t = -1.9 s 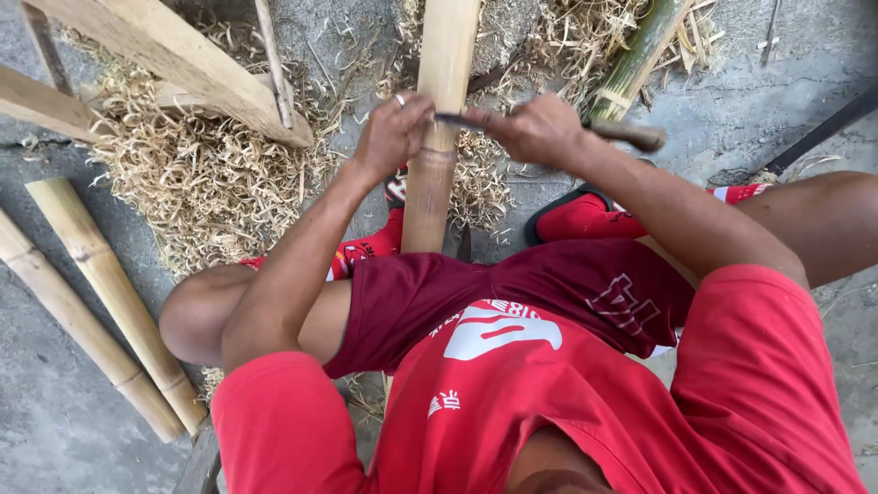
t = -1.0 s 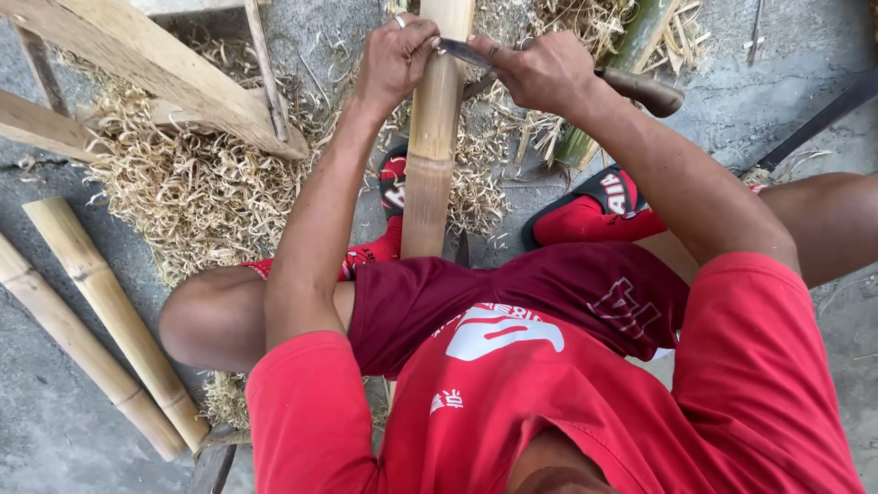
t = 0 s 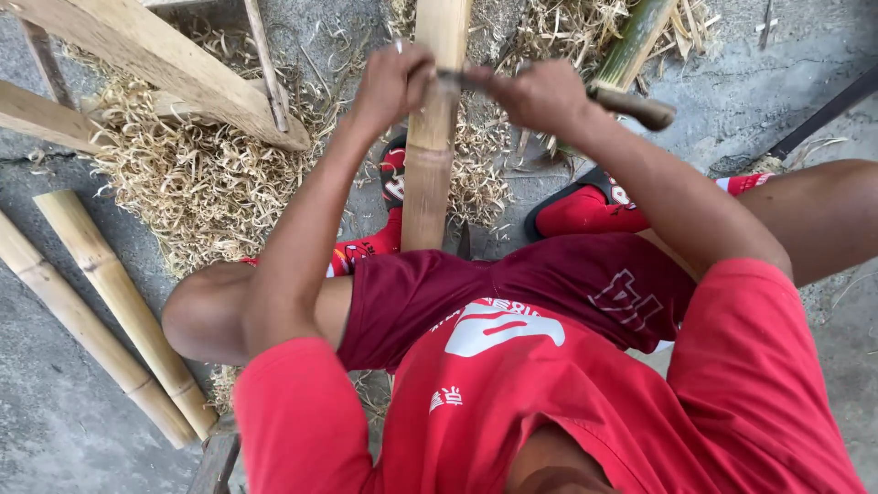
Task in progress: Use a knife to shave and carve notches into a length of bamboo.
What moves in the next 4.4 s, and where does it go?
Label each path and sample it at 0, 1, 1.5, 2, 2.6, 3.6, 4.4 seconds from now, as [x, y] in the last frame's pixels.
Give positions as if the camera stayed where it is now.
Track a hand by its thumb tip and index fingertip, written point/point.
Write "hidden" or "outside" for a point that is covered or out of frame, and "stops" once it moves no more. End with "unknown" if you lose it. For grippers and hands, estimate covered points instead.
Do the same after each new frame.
knife with wooden handle: [554, 92] [546, 158] [571, 30] [546, 131] [548, 148] [696, 84] [700, 51]
long pale shaved bamboo pole: [432, 130] [432, 130] [432, 130] [432, 130] [432, 130] [410, 108] [432, 97]
left hand: [428, 71]/[426, 73] [422, 133]/[422, 138] unknown
right hand: [491, 92]/[464, 68] [487, 150]/[455, 129] [502, 26]/outside [488, 131]/[466, 100] [491, 140]/[462, 119] outside outside

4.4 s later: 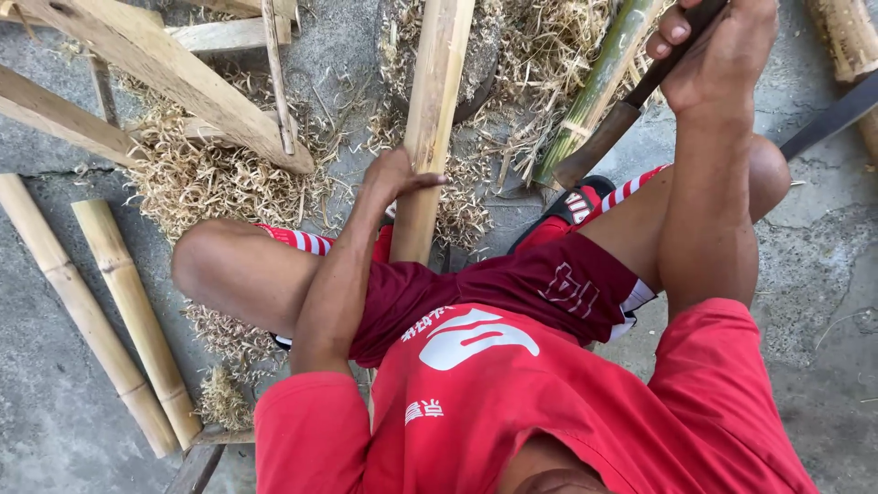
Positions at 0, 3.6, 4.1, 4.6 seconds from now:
knife with wooden handle: [642, 91] hidden hidden outside
long pale shaved bamboo pole: [427, 134] [457, 24] stops

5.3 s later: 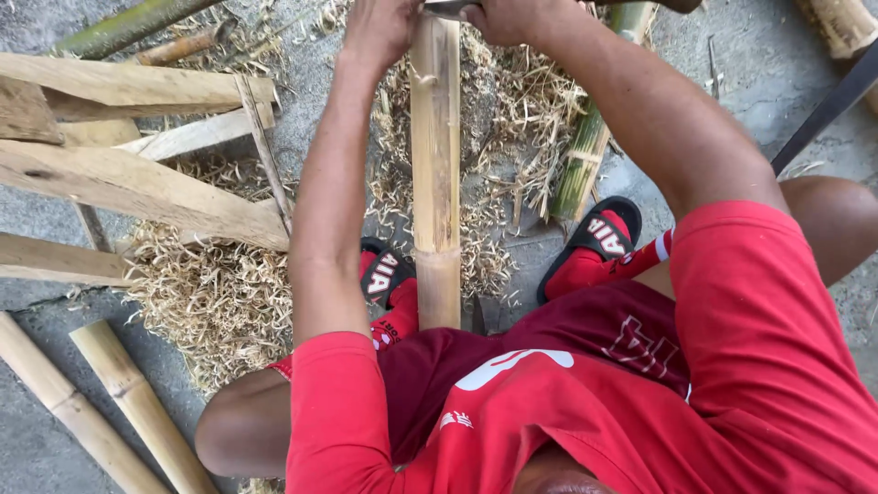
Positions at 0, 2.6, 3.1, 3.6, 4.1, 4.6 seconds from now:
knife with wooden handle: [562, 3] [562, 20] [562, 72] [564, 137] [558, 201] [550, 259]
left hand: [411, 4]/[418, 6] [418, 6]/[420, 21] [430, 67]/[430, 71] [427, 130]/[432, 133] [434, 200]/[434, 196] [432, 265]/[437, 257]
right hand: [463, 15]/[480, 14] [474, 25]/[487, 21] [480, 81]/[509, 81] [481, 145]/[509, 143] [482, 208]/[512, 201] [480, 263]/[508, 256]

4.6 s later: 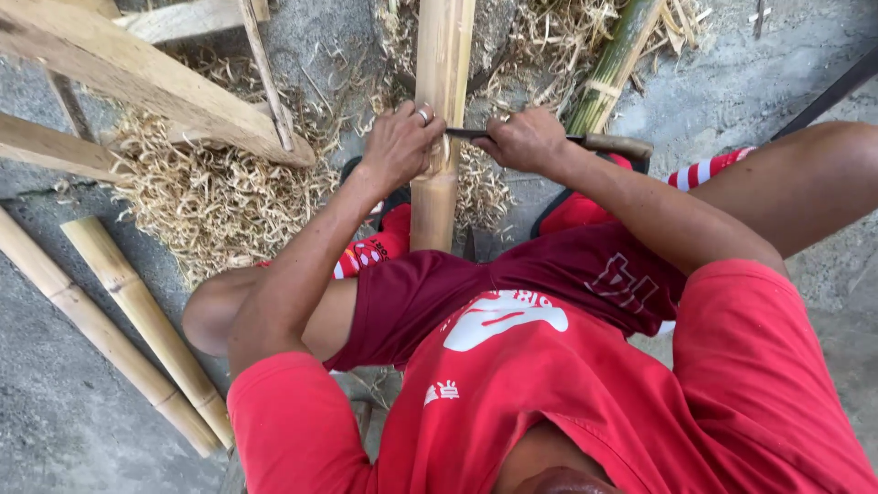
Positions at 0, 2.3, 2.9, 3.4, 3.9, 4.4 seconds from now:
knife with wooden handle: [549, 139] outside outside outside [534, 47] [523, 90]
left hand: [426, 137]/[432, 129] outside outside outside [434, 25]/[435, 24] [427, 87]/[428, 81]
right hand: [476, 140]/[505, 137] outside outside outside [474, 49]/[497, 48] [463, 101]/[485, 96]

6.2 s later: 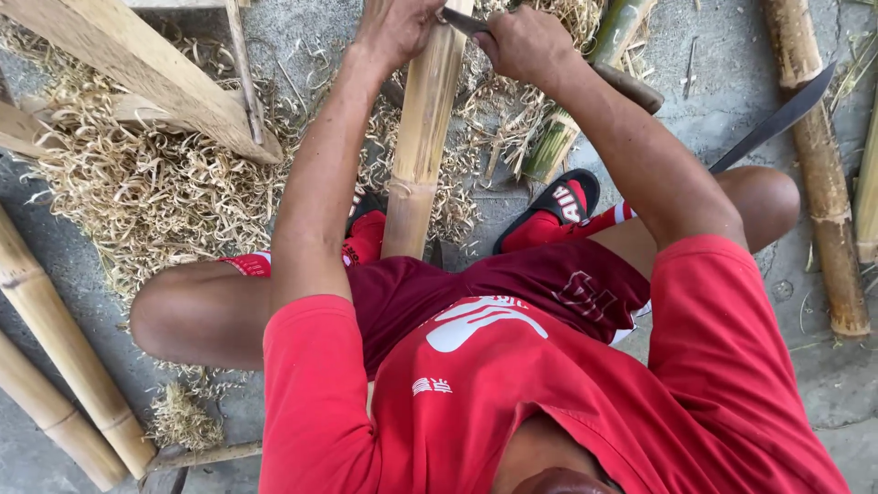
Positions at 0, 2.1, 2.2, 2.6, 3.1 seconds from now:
knife with wooden handle: [553, 55] [548, 22] [549, 24] [529, 103] [511, 170]
right hand: [479, 33]/[500, 35] [469, 7]/[488, 1] [470, 10]/[485, 1] [450, 92]/[477, 90] [434, 163]/[462, 160]

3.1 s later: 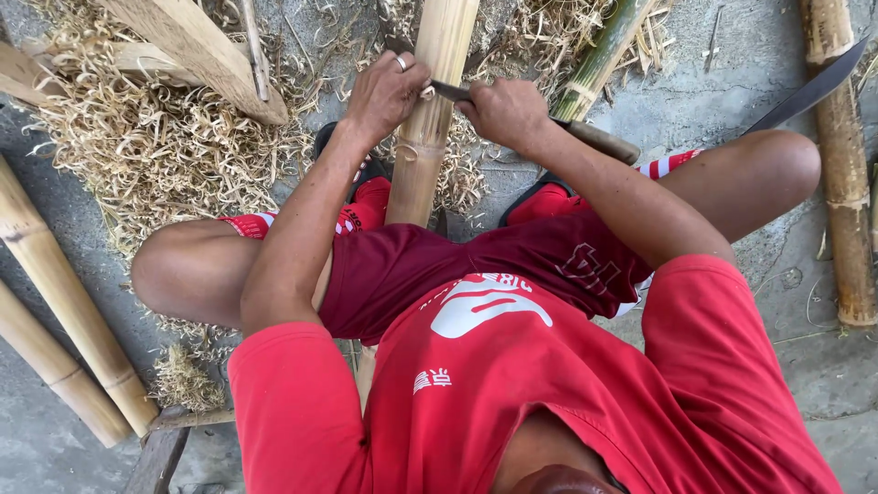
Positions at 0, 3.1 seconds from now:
knife with wooden handle: [535, 118] outside
left hand: [424, 86]/[418, 84] outside
right hand: [457, 107]/[485, 108] outside

